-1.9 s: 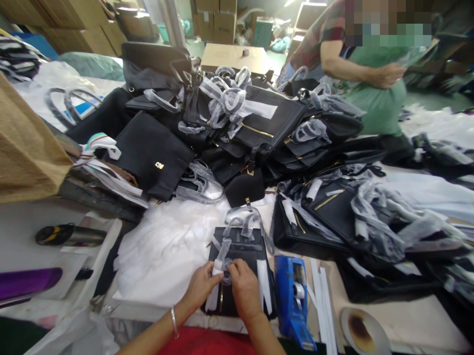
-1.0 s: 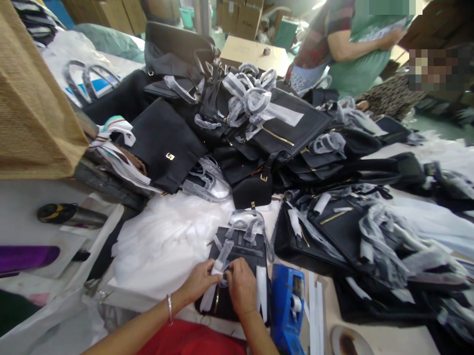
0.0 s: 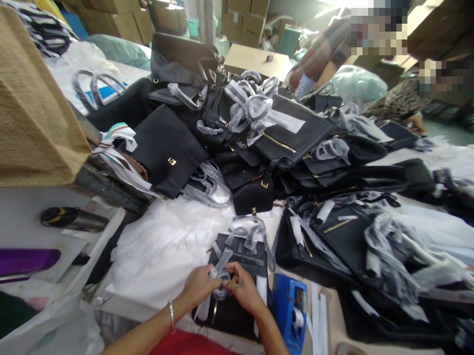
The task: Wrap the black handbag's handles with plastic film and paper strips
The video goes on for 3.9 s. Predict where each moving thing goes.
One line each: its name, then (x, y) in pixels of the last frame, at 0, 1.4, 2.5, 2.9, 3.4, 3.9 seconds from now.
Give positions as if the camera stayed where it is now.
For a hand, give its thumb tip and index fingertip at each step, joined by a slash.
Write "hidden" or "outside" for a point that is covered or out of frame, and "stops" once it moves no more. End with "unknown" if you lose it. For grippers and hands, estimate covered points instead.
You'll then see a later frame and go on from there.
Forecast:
long black strap in plastic film: (267, 248) (267, 248) (254, 235) (247, 247) (255, 258) (271, 236)
left hand: (219, 280)/(216, 282) (221, 281)/(216, 281) (217, 266)/(215, 256) (254, 240)/(253, 250) (259, 276)/(258, 284) (261, 250)/(256, 225)
right hand: (226, 284)/(224, 272) (225, 281)/(223, 273) (252, 237)/(254, 242) (249, 269)/(240, 264) (269, 251)/(258, 242) (261, 257)/(270, 245)

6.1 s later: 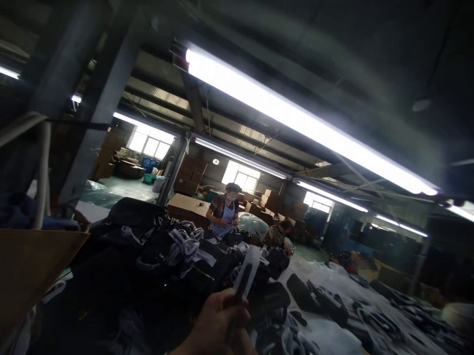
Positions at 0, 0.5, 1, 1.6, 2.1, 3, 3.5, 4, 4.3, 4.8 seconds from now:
long black strap in plastic film: (245, 279) outside (268, 315) outside (290, 351) (296, 339) (290, 304) (283, 291) (286, 289) (285, 271)
left hand: (247, 305)/(247, 307) (258, 349)/(264, 348) (262, 324)/(262, 347) outside outside outside outside (278, 307)/(284, 323) (282, 309)/(283, 321) (286, 280)/(289, 286)

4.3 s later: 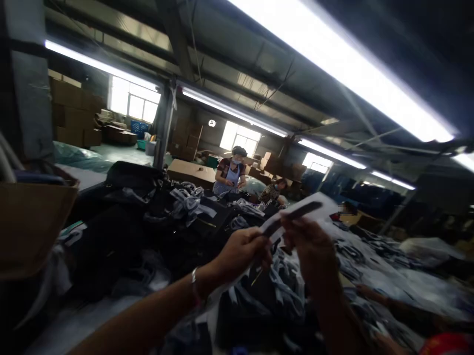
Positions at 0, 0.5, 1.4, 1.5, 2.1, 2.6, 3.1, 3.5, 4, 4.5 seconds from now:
long black strap in plastic film: (278, 223) (278, 207) (272, 229) (272, 228) (273, 228) (272, 236) (290, 231) (277, 248) (289, 231) (296, 225)
left hand: (272, 237)/(273, 246) (279, 216)/(281, 221) (259, 257)/(251, 252) (260, 255)/(251, 250) (260, 256)/(254, 252) (244, 282)/(243, 288) (273, 251)/(282, 254) (255, 290)/(263, 281) (282, 247)/(287, 245) (289, 242)/(293, 249)
right hand: (286, 221)/(285, 216) (291, 202)/(289, 202) (301, 194)/(300, 186) (302, 193)/(299, 183) (299, 193)/(299, 182) (310, 192)/(303, 181) (319, 194)/(314, 188) (320, 195)/(317, 189) (314, 191)/(311, 184) (316, 188)/(316, 185)

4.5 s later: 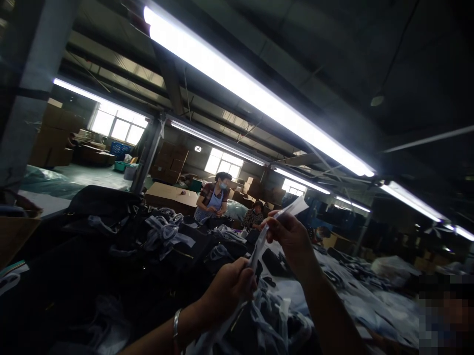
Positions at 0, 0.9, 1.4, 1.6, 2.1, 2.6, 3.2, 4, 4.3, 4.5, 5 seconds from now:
long black strap in plastic film: (258, 251) (259, 265) (252, 272) (256, 267) (263, 260) (264, 259) (262, 262) (256, 256) (259, 255) (257, 260) (257, 261)
left hand: (253, 269)/(259, 276) (256, 284)/(256, 289) (238, 300)/(232, 303) (240, 299)/(238, 301) (250, 289)/(245, 293) (263, 265)/(265, 276) (262, 265)/(268, 265) (253, 262)/(257, 268) (255, 262)/(260, 269) (252, 260)/(254, 280) (260, 270)/(258, 280)
right hand: (269, 219)/(271, 216) (278, 222)/(280, 221) (280, 220)/(274, 216) (282, 221)/(279, 218) (283, 222)/(277, 221) (271, 233)/(266, 227) (267, 248)/(259, 242) (257, 256)/(250, 240) (266, 253)/(256, 243) (263, 257)/(254, 239) (261, 265)/(248, 247)

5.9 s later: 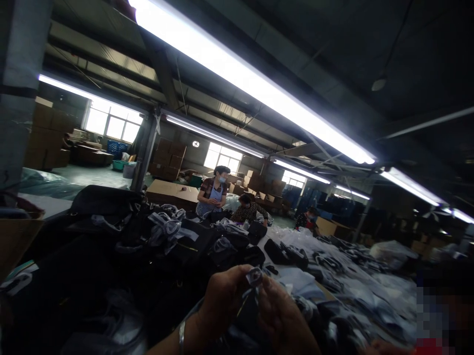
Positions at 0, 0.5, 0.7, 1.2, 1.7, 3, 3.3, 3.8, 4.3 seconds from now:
long black strap in plastic film: (253, 278) (251, 290) (250, 293) (247, 292) (241, 295) (228, 316) (224, 329) (229, 332) (228, 330)
left hand: (251, 277)/(259, 277) (242, 286)/(251, 278) (243, 290)/(252, 279) (243, 287)/(251, 272) (240, 293)/(248, 287) (224, 329)/(232, 290) (223, 324)/(228, 295) (228, 323)/(234, 297) (221, 331)/(229, 316)
right hand: (265, 276)/(255, 280) (259, 288)/(254, 286) (260, 293)/(254, 288) (259, 299)/(258, 297) (246, 301)/(243, 306) (228, 320)/(231, 316) (226, 331)/(225, 320) (231, 326)/(233, 324) (232, 327)/(237, 324)

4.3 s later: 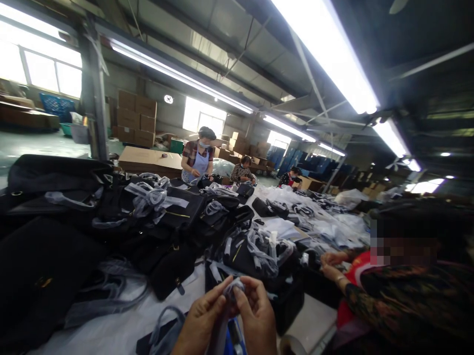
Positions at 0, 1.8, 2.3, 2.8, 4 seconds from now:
long black strap in plastic film: (233, 290) outside outside outside outside
left hand: (227, 295)/(233, 277) outside outside outside outside

